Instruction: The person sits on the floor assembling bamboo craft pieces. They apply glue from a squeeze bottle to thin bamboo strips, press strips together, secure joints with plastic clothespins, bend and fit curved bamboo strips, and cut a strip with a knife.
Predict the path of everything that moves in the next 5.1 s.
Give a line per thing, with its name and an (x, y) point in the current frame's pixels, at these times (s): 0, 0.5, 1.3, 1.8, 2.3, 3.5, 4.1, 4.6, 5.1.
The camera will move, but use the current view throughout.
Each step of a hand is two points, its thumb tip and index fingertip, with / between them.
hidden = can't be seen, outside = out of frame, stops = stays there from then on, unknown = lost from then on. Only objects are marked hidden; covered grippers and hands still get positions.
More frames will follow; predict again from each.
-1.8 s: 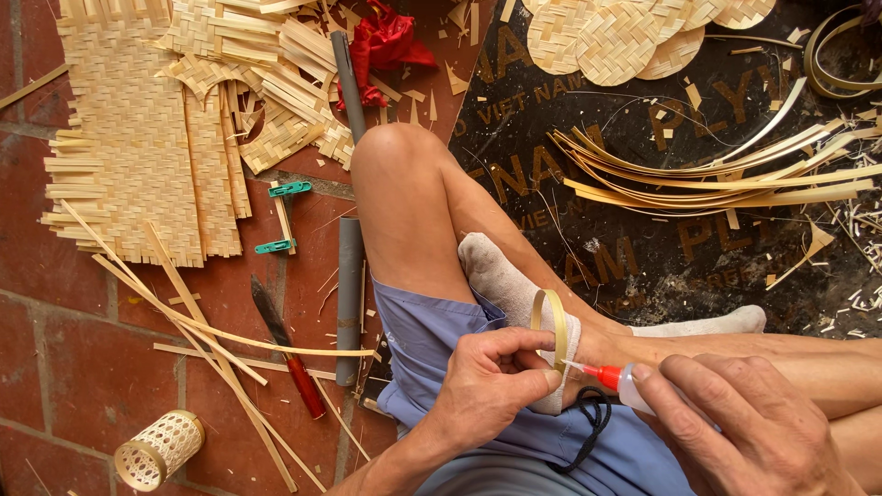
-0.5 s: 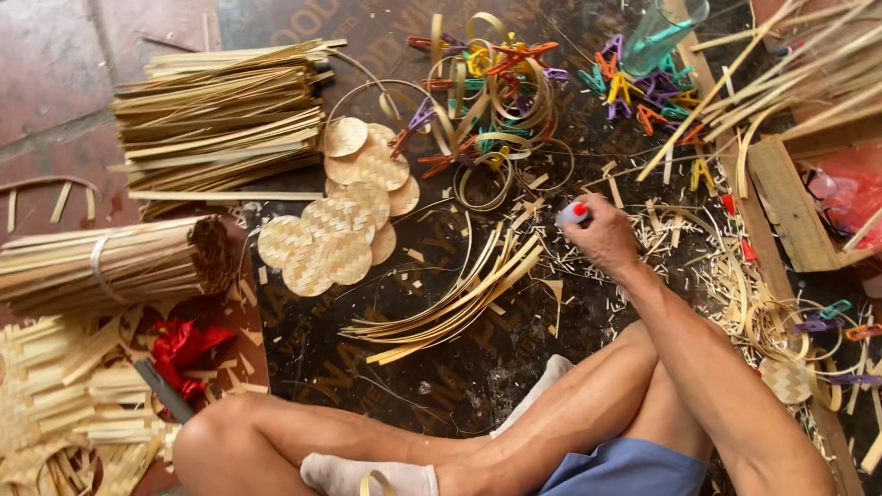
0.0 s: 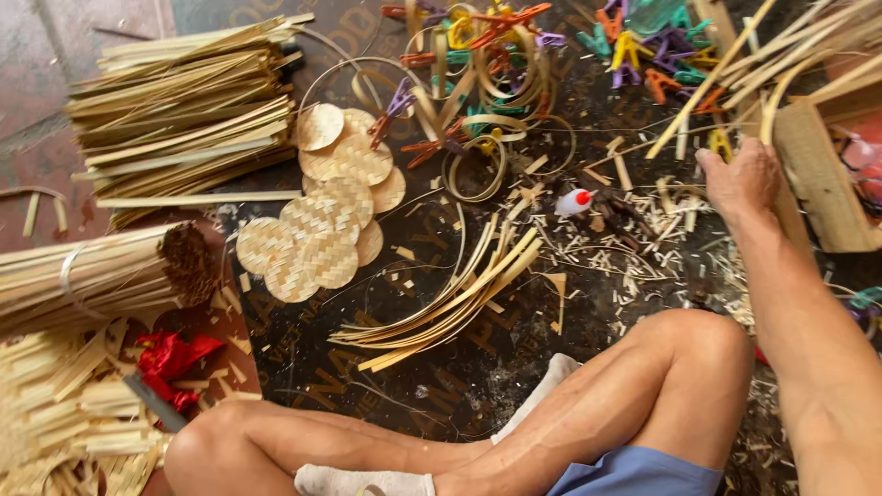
bamboo strip ring: hidden (397, 482) (404, 477) (404, 493) hidden hidden outside outside (837, 315)
yellow plastic clothespin: (719, 143) (631, 251) outside hidden hidden outside outside outside (878, 316)
yellow plastic clothespin: (627, 51) (627, 51) (627, 51) (627, 51) (620, 56) (345, 493) (329, 455) (373, 461) outside

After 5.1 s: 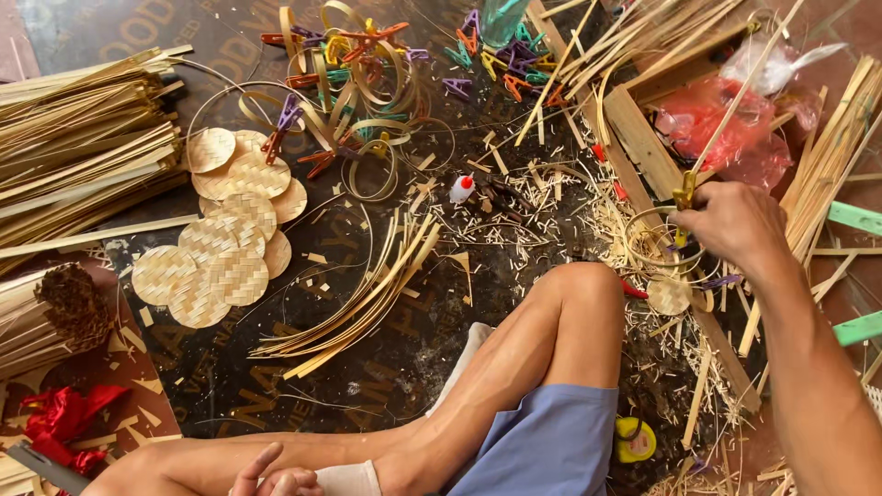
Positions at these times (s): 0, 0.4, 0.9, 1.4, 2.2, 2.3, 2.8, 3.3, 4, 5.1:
bamboo strip ring: (659, 237) (633, 215) (635, 215) (638, 222) hidden hidden hidden hidden hidden hidden
yellow plastic clothespin: (682, 231) (668, 221) (654, 211) (652, 216) hidden hidden hidden hidden hidden hidden
yellow plastic clothespin: (685, 190) (656, 187) (631, 183) (633, 191) hidden hidden hidden hidden hidden hidden
thin bendable bamboo strip: hidden hidden hidden hidden (563, 114) (544, 128) (346, 379) (385, 371) (288, 462) outside
left hand: (289, 462)/(284, 437) (277, 448)/(272, 431) (289, 452)/(291, 442) (334, 315)/(326, 302) (351, 397)/(343, 380) (374, 392)/(371, 375) (316, 388)/(326, 363) (242, 448)/(235, 416) outside/(217, 485) outside
right hand: (663, 216)/(683, 213) (640, 196)/(639, 192) (645, 185)/(652, 178) (516, 247)/(518, 250) (583, 163)/(590, 149) (572, 188)/(578, 176) (429, 392)/(418, 379) (440, 328)/(421, 340) (360, 373)/(356, 349) (465, 215)/(458, 227)

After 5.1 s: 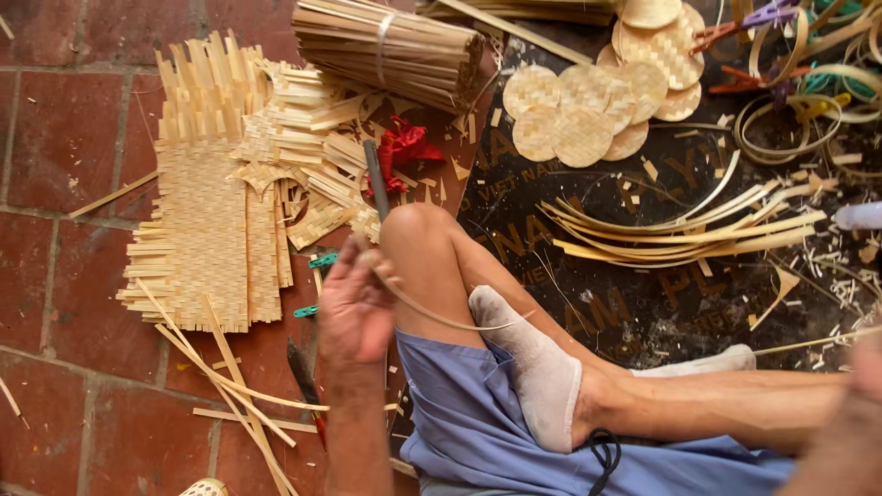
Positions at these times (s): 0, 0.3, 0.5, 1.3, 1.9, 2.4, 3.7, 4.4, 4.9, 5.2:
thin bendable bamboo strip: (448, 320) (449, 304) (481, 301) (539, 379) (551, 392) (554, 395) (547, 394) (542, 372) (526, 367) (522, 367)
left hand: (366, 260)/(364, 237) (358, 269)/(363, 247) (397, 274)/(395, 250) (496, 378)/(502, 373) (537, 400)/(540, 394) (540, 403)/(544, 399) (540, 406)/(535, 391) (545, 418)/(536, 394) (533, 405)/(532, 387) (531, 405)/(531, 387)
right hand: (881, 287)/(857, 292) (870, 179)/(846, 170) (627, 278)/(601, 266) (591, 387)/(581, 380) (573, 407)/(571, 397) (576, 412)/(574, 404) (563, 405)/(561, 391) (553, 416)/(566, 408) (559, 408)/(548, 379) (565, 418)/(559, 387)

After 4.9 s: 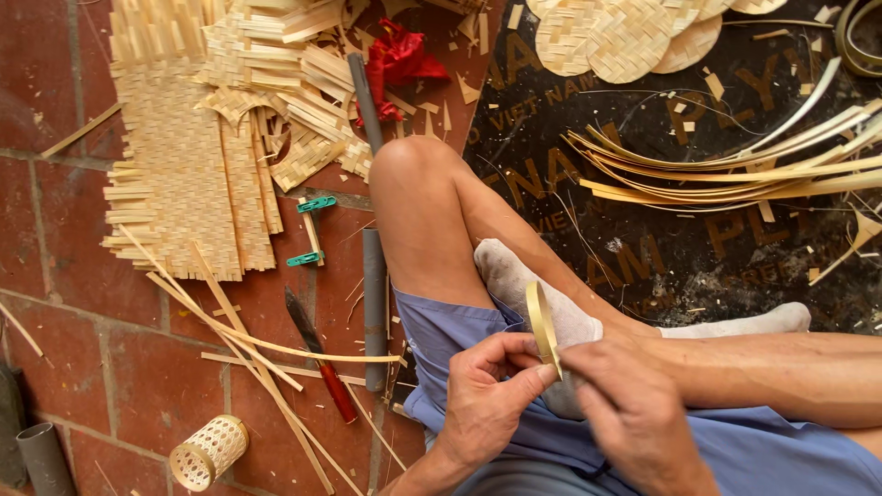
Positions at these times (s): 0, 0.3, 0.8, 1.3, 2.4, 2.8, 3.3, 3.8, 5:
glue squeeze bottle with red cap: hidden hidden outside hidden (680, 381) (687, 384) (699, 379) (714, 371) outside
thin bendable bamboo strip: (543, 328) (539, 328) (516, 322) (538, 298) (571, 318) (584, 323) (592, 316) (598, 321) (498, 310)
left hand: (550, 369)/(548, 347) (548, 370)/(548, 349) (514, 362)/(513, 338) (556, 347)/(556, 324) (599, 380)/(599, 349) (598, 390)/(601, 354) (599, 381)/(602, 348) (613, 381)/(618, 351) (535, 340)/(534, 320)
right hand: (579, 375)/(569, 344) (586, 384)/(581, 353) outside unknown

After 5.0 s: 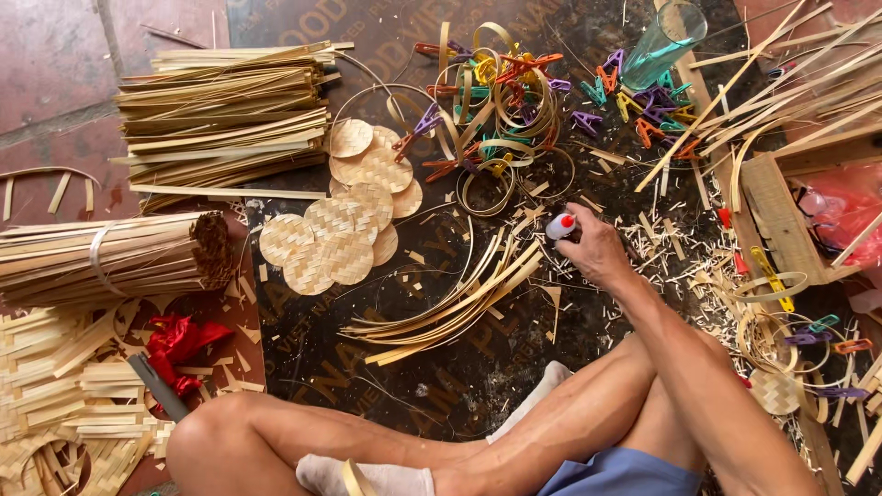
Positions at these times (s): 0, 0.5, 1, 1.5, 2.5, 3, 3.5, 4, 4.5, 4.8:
thin bendable bamboo strip: (356, 479) (382, 491) (375, 451) (376, 446) (383, 450) (386, 452) (390, 452) (351, 482) (395, 475) (427, 491)
purple plastic clothespin: (586, 123) (534, 226) (455, 383) (371, 478) (367, 490) outside outside outside outside outside
orange plastic clothespin: (649, 132) hidden hidden hidden (641, 125) (456, 309) (275, 487) (265, 454) (322, 429) (386, 428)
left hand: (398, 487)/(392, 468) outside (385, 495)/(388, 476) (383, 488)/(390, 464) unknown

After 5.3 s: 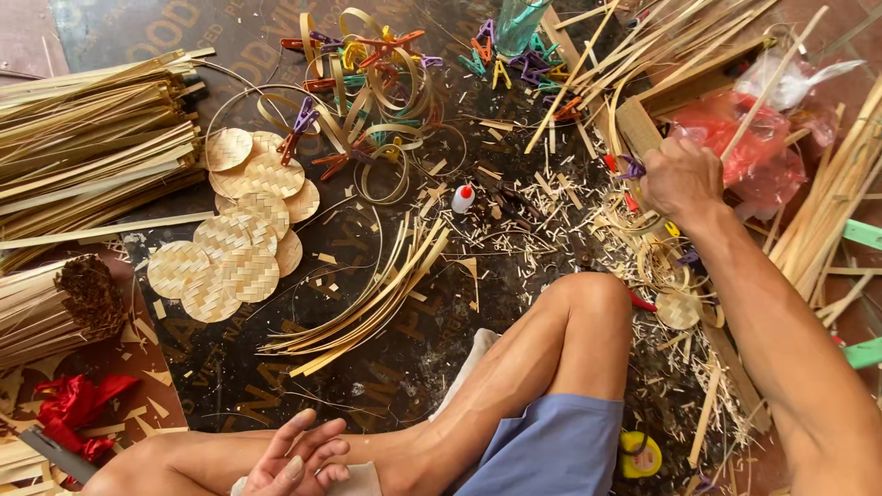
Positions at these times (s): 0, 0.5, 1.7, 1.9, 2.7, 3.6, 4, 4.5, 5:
purple plastic clothespin: (631, 167) (615, 171) (582, 168) (582, 168) (582, 168) (582, 168) hidden hidden hidden
curved bamboo strip: hidden hidden (367, 287) (358, 286) (341, 268) (357, 300) (329, 349) (367, 258) hidden
left hand: (291, 463)/(306, 414) (289, 450)/(303, 414) (325, 306)/(325, 303) (317, 306)/(318, 305) (323, 314)/(324, 311) (325, 344)/(326, 335) (341, 350)/(337, 346) (131, 444)/(114, 441) outside
right hand: (651, 173)/(654, 166) (640, 183)/(643, 185) (414, 291)/(408, 287) (399, 241)/(393, 240) (376, 251)/(371, 243) (392, 239)/(374, 248) (387, 270)/(374, 280) (390, 212)/(385, 218) (410, 222)/(405, 211)

